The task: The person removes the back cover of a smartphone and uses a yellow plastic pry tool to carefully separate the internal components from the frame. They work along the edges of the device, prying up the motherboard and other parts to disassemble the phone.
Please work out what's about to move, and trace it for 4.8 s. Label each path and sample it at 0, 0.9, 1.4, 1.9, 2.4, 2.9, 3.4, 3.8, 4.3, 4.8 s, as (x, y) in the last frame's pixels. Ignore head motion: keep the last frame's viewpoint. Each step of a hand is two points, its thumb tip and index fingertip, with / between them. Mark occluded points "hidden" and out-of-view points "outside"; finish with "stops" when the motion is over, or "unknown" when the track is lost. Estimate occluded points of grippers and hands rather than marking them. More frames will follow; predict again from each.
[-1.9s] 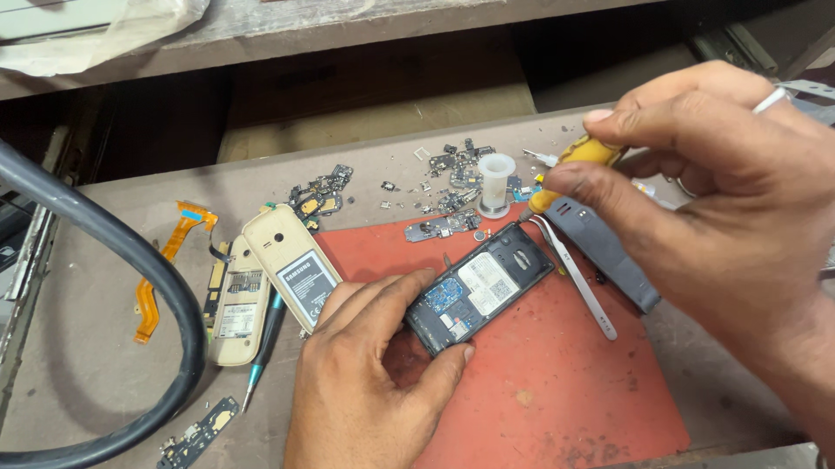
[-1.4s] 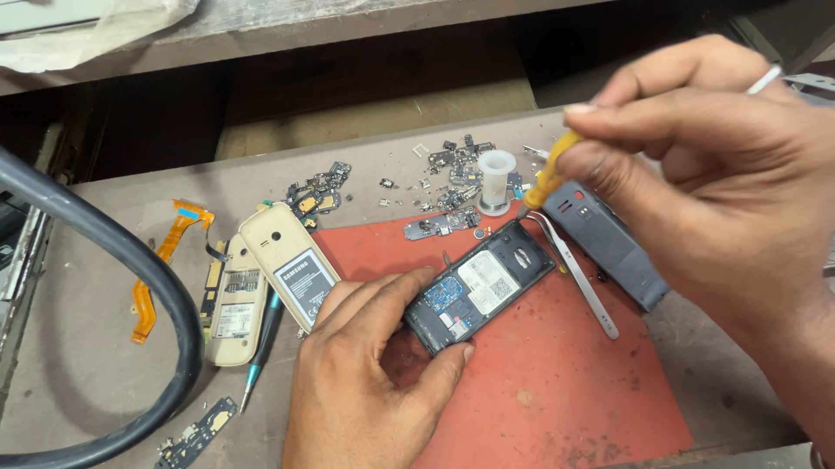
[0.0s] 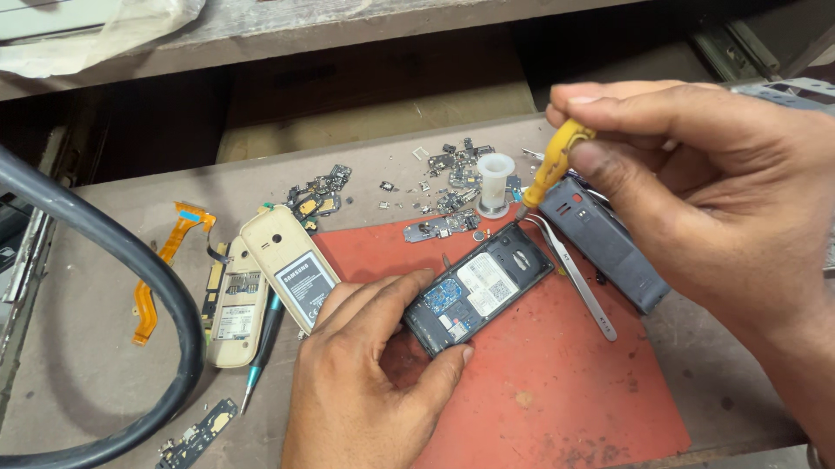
right hand: (582, 152)/(584, 111) (588, 146)/(584, 109) (572, 155)/(577, 108) (581, 155)/(580, 111) (575, 145)/(576, 110) (571, 141)/(575, 106) (573, 147)/(572, 113) (566, 156)/(567, 109) (571, 147)/(573, 112) (580, 152)/(578, 106)

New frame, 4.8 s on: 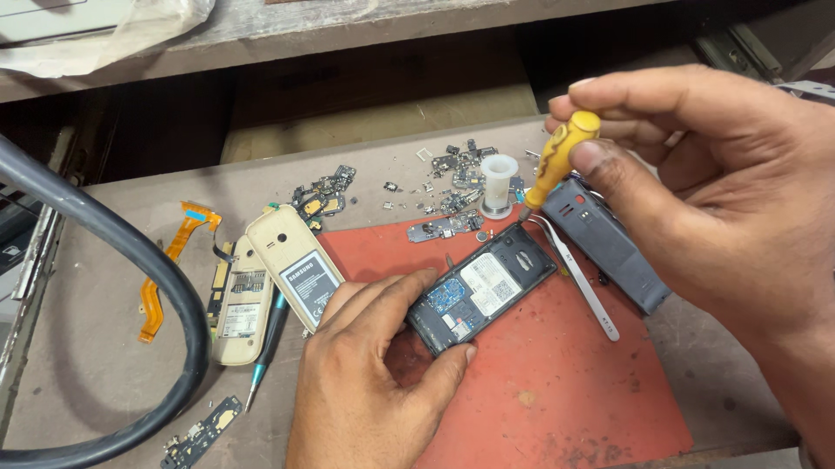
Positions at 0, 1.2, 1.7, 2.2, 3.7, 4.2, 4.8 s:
yellow-handled screwdriver: (555, 163) (552, 164) (557, 169) (552, 162) (570, 154) (535, 186) (523, 268)
left hand: (459, 351)/(434, 270) (458, 352)/(432, 268) (458, 353)/(430, 268) (460, 353)/(431, 269) (459, 351)/(431, 269) (460, 354)/(431, 268) (450, 381)/(404, 276)
right hand: (580, 153)/(578, 108) (580, 157)/(576, 105) (576, 146)/(577, 111) (579, 152)/(575, 102) (567, 164)/(575, 83) (533, 195)/(569, 122) (521, 291)/(557, 213)

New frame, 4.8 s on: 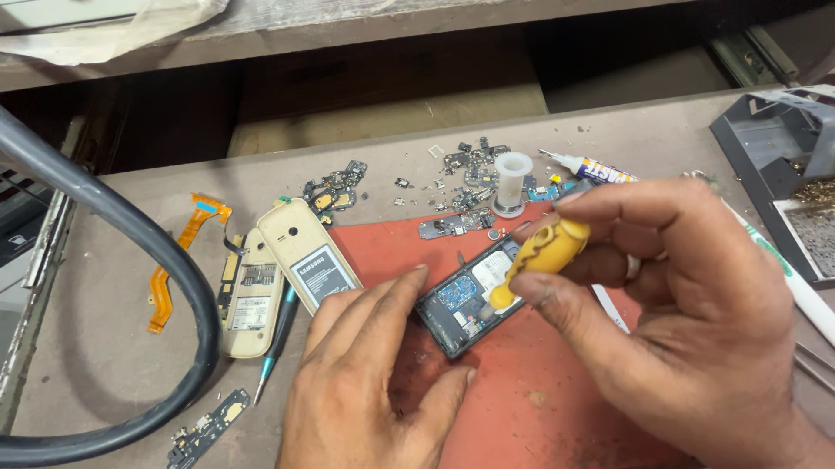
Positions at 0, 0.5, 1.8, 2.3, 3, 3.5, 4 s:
yellow-handled screwdriver: (535, 263) (515, 282) (476, 301) (478, 279) (486, 301) (506, 271) (492, 285)
black phone with open back: (485, 289) (493, 275) (493, 274) (495, 276) (492, 277) (499, 277) (485, 270)
left hand: (457, 377)/(413, 271) (460, 354)/(423, 256) (449, 346)/(409, 251) (446, 349)/(405, 249) (446, 343)/(400, 244) (451, 343)/(400, 245) (445, 338)/(395, 244)
right hand: (533, 287)/(571, 208) (511, 307)/(549, 228) (477, 326)/(499, 257) (508, 300)/(505, 248) (505, 323)/(518, 285) (516, 273)/(531, 242) (488, 309)/(510, 273)

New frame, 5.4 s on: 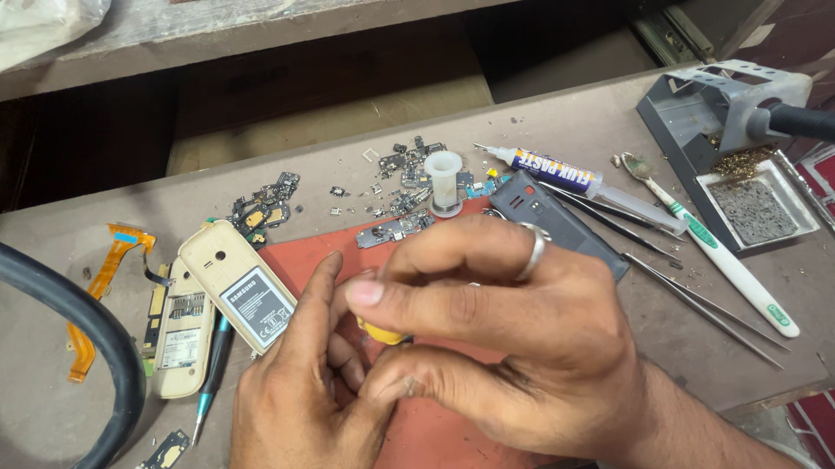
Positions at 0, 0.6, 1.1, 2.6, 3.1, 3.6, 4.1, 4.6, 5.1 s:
yellow-handled screwdriver: (382, 326) (381, 328) (390, 319) (402, 300) (399, 304) (395, 305) (395, 311) (402, 300) (390, 311)
left hand: (409, 364)/(327, 256) (390, 358)/(326, 258) stops
right hand: (389, 372)/(374, 290) (398, 326)/(377, 311) (406, 317)/(391, 297) (417, 309)/(389, 262) (426, 302)/(385, 252) (433, 304)/(388, 258) (393, 333)/(387, 285) (415, 316)/(399, 263) (431, 313)/(379, 285)

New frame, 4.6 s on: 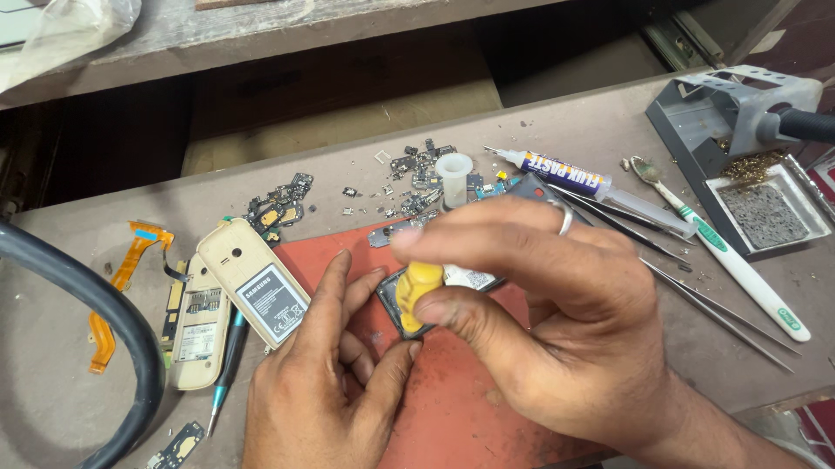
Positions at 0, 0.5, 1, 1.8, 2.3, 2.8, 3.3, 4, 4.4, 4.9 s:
yellow-handled screwdriver: (416, 290) (404, 302) (405, 305) (416, 289) (404, 298) (434, 220) (478, 207) (503, 203) (502, 204) (462, 222)
left hand: (404, 355)/(336, 248) (404, 353)/(336, 247) (400, 353)/(336, 254) (402, 353)/(335, 249) (401, 353)/(335, 255) (402, 358)/(330, 251) (403, 364)/(347, 265) (355, 275)/(354, 267) (321, 269)/(335, 254) (412, 354)/(358, 281)
right hand: (427, 308)/(414, 255) (442, 305)/(394, 276) (412, 332)/(403, 288) (432, 314)/(416, 249) (419, 320)/(388, 261) (423, 251)/(442, 154) (464, 231)/(503, 140) (484, 230)/(536, 142) (483, 225)/(532, 147) (449, 243)/(495, 167)

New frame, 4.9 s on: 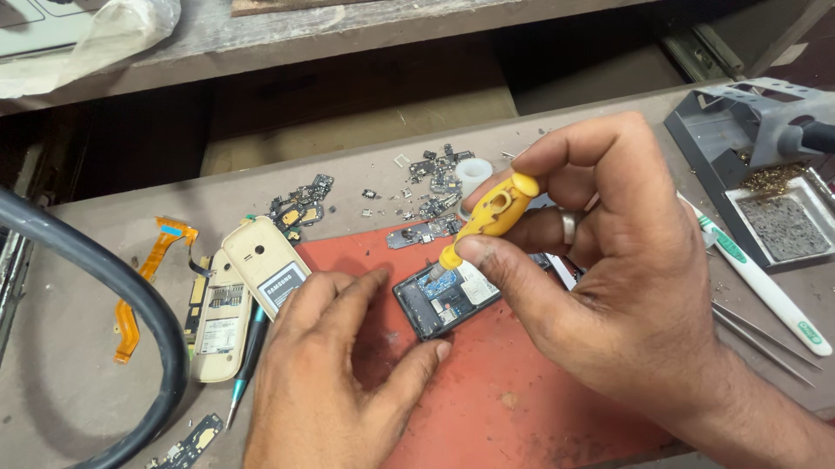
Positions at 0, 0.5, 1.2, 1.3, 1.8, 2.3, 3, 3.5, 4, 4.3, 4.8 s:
yellow-handled screwdriver: (491, 219) (423, 242) (412, 242) (409, 243) (402, 251) (366, 261) (389, 248) (397, 244) (404, 249) stops
left hand: (432, 348)/(381, 276) (431, 350)/(390, 289) (431, 350)/(391, 294) (432, 348)/(392, 294) (429, 353)/(393, 302) (426, 347)/(389, 340) (431, 351)/(397, 302) (433, 351)/(397, 312) (436, 350)/(396, 293) stops
right hand: (477, 239)/(525, 167) (415, 261)/(444, 202) (405, 257)/(425, 207) (406, 262)/(430, 209) (392, 281)/(406, 224) (387, 277)/(350, 233) (390, 266)/(389, 244) (400, 266)/(381, 211) (415, 257)/(386, 218) (423, 235)/(390, 209) (422, 262)/(398, 222)

